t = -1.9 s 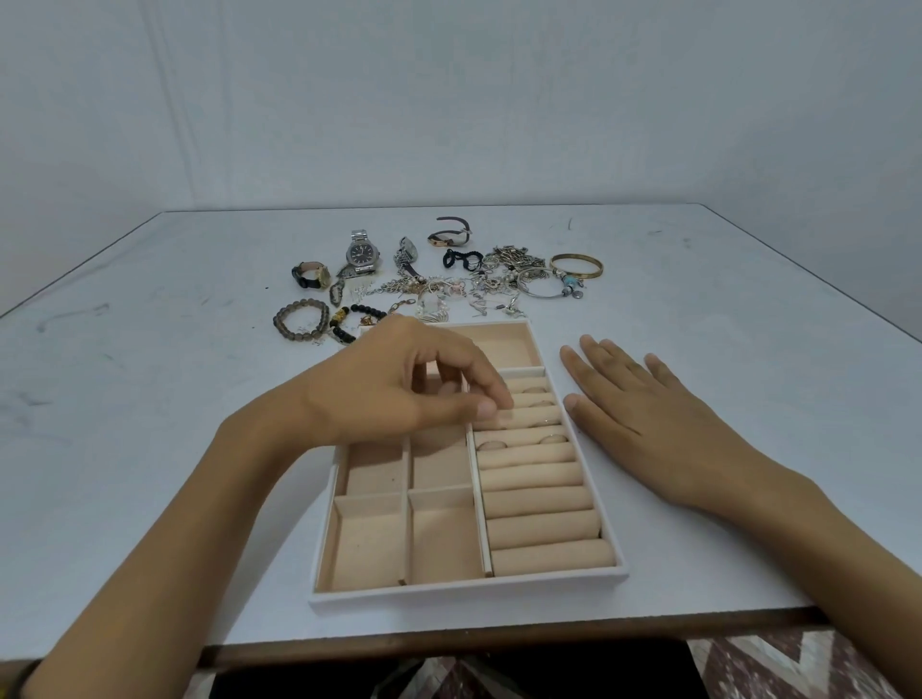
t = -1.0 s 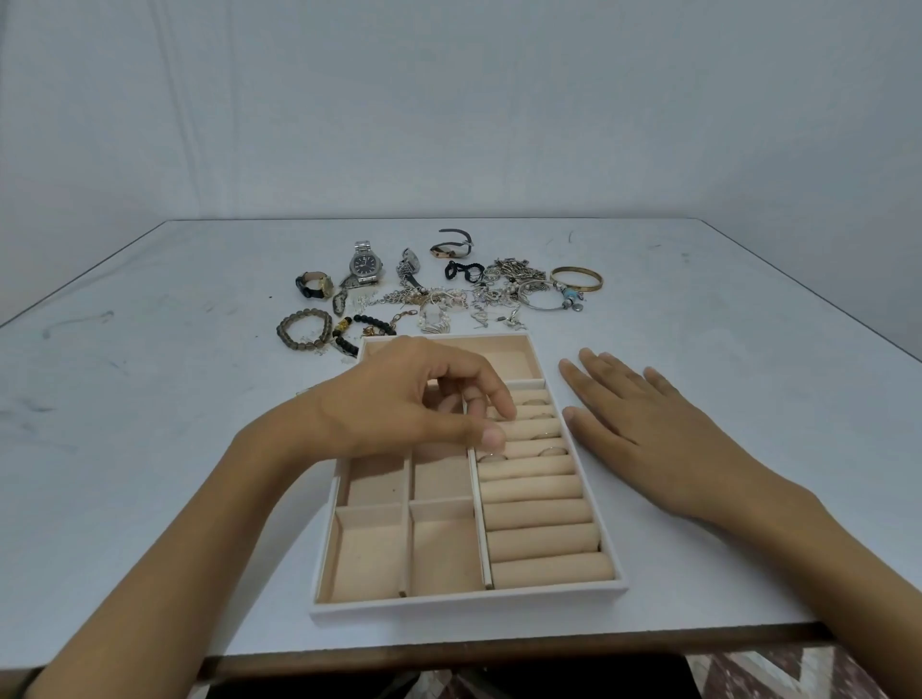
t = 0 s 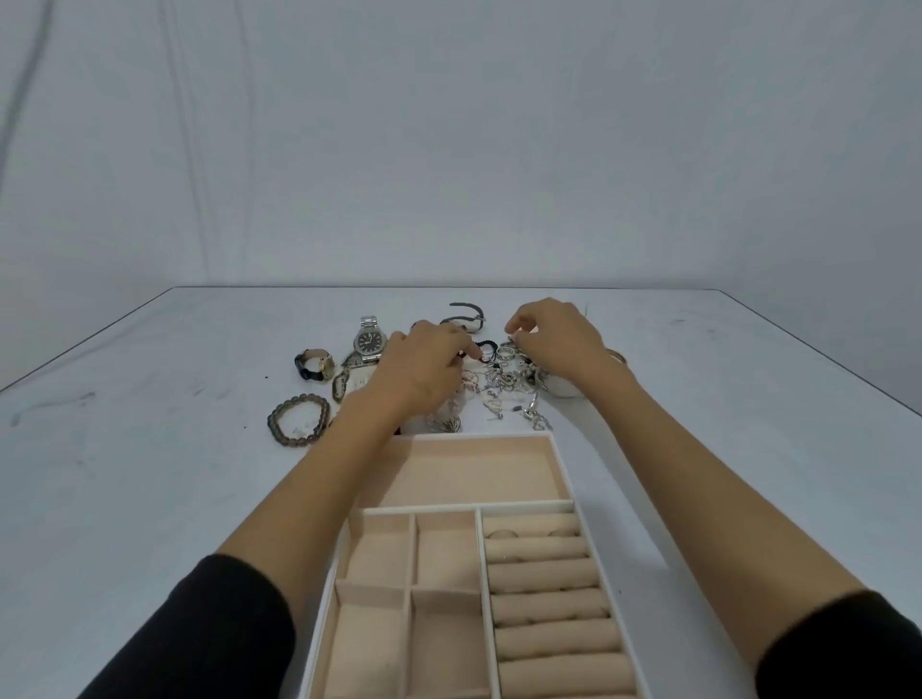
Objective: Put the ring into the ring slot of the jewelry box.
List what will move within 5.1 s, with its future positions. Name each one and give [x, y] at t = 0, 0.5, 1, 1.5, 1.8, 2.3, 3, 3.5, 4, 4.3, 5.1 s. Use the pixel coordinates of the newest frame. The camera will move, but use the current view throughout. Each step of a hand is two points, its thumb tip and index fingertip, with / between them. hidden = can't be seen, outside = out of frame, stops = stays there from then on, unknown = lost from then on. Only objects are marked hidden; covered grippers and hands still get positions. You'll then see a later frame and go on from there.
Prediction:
thin metal ring: hidden hidden hidden hidden hidden hidden [507, 349] [543, 498] [600, 643] stops
thin metal ring: hidden hidden hidden hidden hidden hidden [465, 357] [488, 456] [497, 469] [496, 469] [518, 539]
left hand: [454, 353]/[479, 347] [428, 341]/[430, 349] [459, 340]/[463, 334] [459, 341]/[467, 347] [459, 343]/[470, 341] [452, 357]/[459, 353] [465, 359]/[461, 349] [481, 466]/[484, 435] [481, 485]/[493, 453] [483, 486]/[492, 453] [514, 554]/[525, 525]
right hand: [522, 333]/[505, 330] [487, 336]/[485, 336] [480, 353]/[481, 355] [505, 340]/[501, 339] [505, 339]/[502, 339] [503, 339]/[504, 337] [512, 338]/[511, 336] [546, 488]/[544, 471] [591, 631]/[594, 625] [594, 630]/[585, 632] [583, 625]/[570, 608]

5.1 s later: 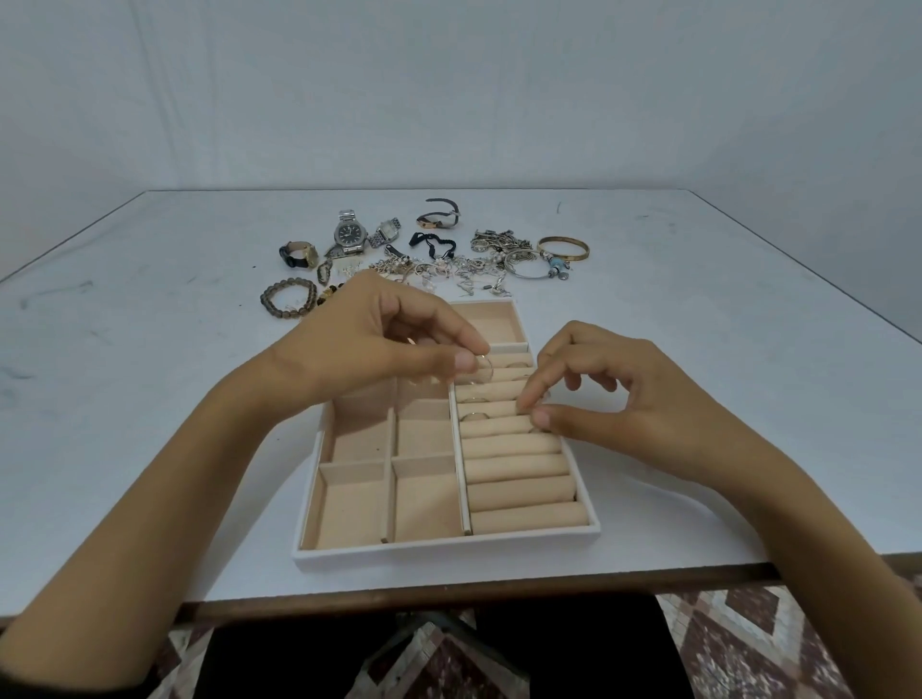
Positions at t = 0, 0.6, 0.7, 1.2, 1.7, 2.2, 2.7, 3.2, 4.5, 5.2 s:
thin metal ring: [481, 369] [484, 413] [483, 423] [482, 433] stops
left hand: [475, 367]/[484, 350] [481, 414]/[491, 393] [480, 416]/[493, 396] [488, 430]/[503, 417] [493, 425]/[499, 414] [496, 427]/[501, 416] [475, 307]/[471, 303] [477, 274]/[485, 265] [485, 247]/[484, 248] [448, 255]/[444, 254]
right hand: [528, 419]/[518, 406] [563, 393]/[549, 335] [561, 393]/[548, 335] [561, 393]/[548, 335] [562, 392]/[548, 334] [561, 395]/[548, 334] [559, 385]/[538, 350] [500, 255]/[490, 250] [494, 265]/[500, 258] [495, 224]/[499, 225]

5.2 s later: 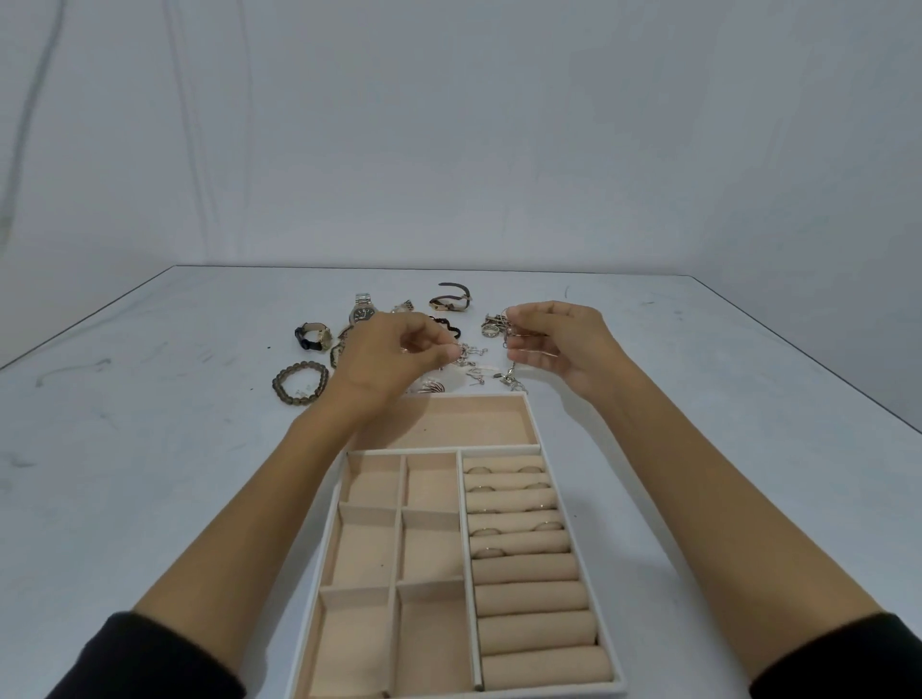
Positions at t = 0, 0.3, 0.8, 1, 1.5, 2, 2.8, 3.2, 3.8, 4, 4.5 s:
thin silver ring: [509, 331] [499, 331] [492, 333] [492, 333] [487, 335] [489, 329] [494, 323] [501, 361] [553, 573] [555, 574] [558, 582]
thin metal ring: hidden hidden [484, 346] [481, 342] [479, 338] [478, 323] [468, 325] [456, 366] [445, 396] stops
left hand: [459, 348]/[455, 347] [476, 358]/[476, 358] [485, 354]/[488, 348] [482, 347]/[481, 340] [479, 341]/[477, 331] [472, 321]/[475, 318] [466, 320]/[466, 315] [456, 359]/[452, 350] [445, 382]/[439, 377] stops
right hand: [506, 318]/[510, 318] [498, 318]/[498, 320] [492, 318]/[493, 321] [493, 320]/[492, 322] [487, 327]/[486, 328] [490, 323]/[485, 319] [499, 314]/[493, 314] [511, 349]/[503, 342] [559, 558]/[552, 555] [560, 563]/[556, 563] [566, 562]/[550, 577]

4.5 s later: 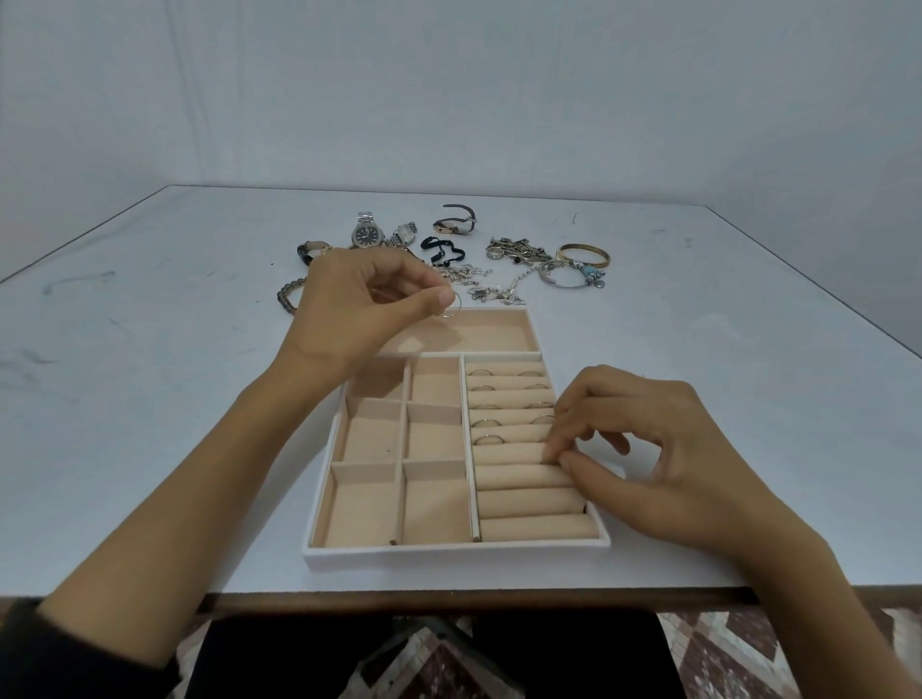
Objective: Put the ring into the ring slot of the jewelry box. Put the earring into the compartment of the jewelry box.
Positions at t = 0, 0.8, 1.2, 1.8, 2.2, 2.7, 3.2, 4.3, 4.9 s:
thin metal ring: [451, 303] [477, 337] [507, 422] [499, 463] stops
left hand: [451, 293]/[446, 285] [479, 326]/[474, 321] [514, 421]/[511, 398] [510, 456]/[515, 438] [521, 451]/[525, 421] [494, 395]/[496, 377] [405, 411]/[400, 405] [452, 293]/[466, 292] [455, 285]/[457, 282]
right hand: [561, 447]/[545, 459] [587, 398]/[581, 345] [578, 405]/[577, 348] [579, 407]/[576, 347] [577, 407]/[578, 346] [580, 409]/[577, 348] [582, 408]/[575, 348] [553, 319]/[546, 317] [524, 300]/[532, 290]

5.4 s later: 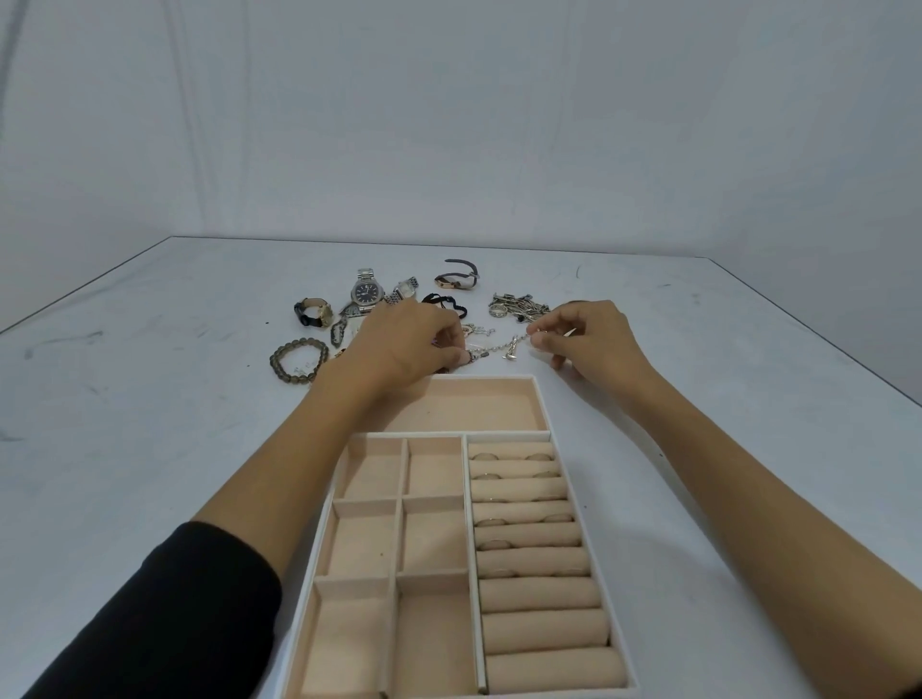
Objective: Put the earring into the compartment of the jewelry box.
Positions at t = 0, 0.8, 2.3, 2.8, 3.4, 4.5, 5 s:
pearl earring with black clover: [475, 355] [472, 274] [346, 208] [357, 244] [362, 374] [351, 454] [342, 482]
silver dangling earring: [516, 344] [537, 344] [426, 477] stops
left hand: [465, 350]/[458, 349] [465, 241]/[460, 247] [338, 164]/[348, 178] [354, 190]/[355, 212] [375, 301]/[374, 312] [338, 402]/[336, 395] [334, 455]/[352, 451]
right hand: [536, 336]/[531, 334] [543, 335]/[537, 333] [424, 414]/[420, 414] [553, 379]/[562, 349] stops

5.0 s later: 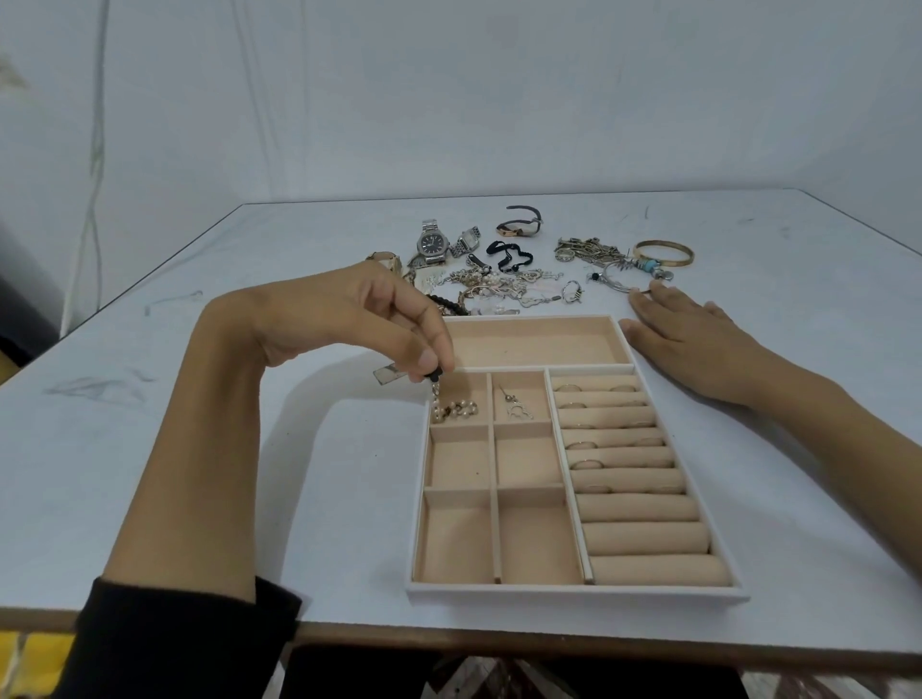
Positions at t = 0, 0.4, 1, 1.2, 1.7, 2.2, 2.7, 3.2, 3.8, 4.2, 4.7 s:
pearl earring with black clover: [445, 404] [457, 404] [461, 405] [459, 406] [464, 408] [472, 411] [461, 414] stops
left hand: [434, 381]/[450, 377] [471, 378]/[486, 381] [471, 383]/[483, 374] [467, 393]/[480, 381] [482, 394]/[490, 373] [498, 427]/[501, 398] [497, 411]/[492, 389] [481, 282]/[477, 285] [451, 246]/[452, 255] [480, 268]/[484, 266] [493, 307]/[500, 307]
right hand: [623, 323]/[630, 291] [623, 322]/[630, 292] [625, 322]/[631, 290] [623, 323]/[630, 291] [623, 324]/[630, 292] [624, 323]/[631, 291] [624, 324]/[631, 290] [619, 326]/[616, 294] [598, 288]/[588, 263] [525, 299]/[522, 287] [535, 299]/[535, 300]

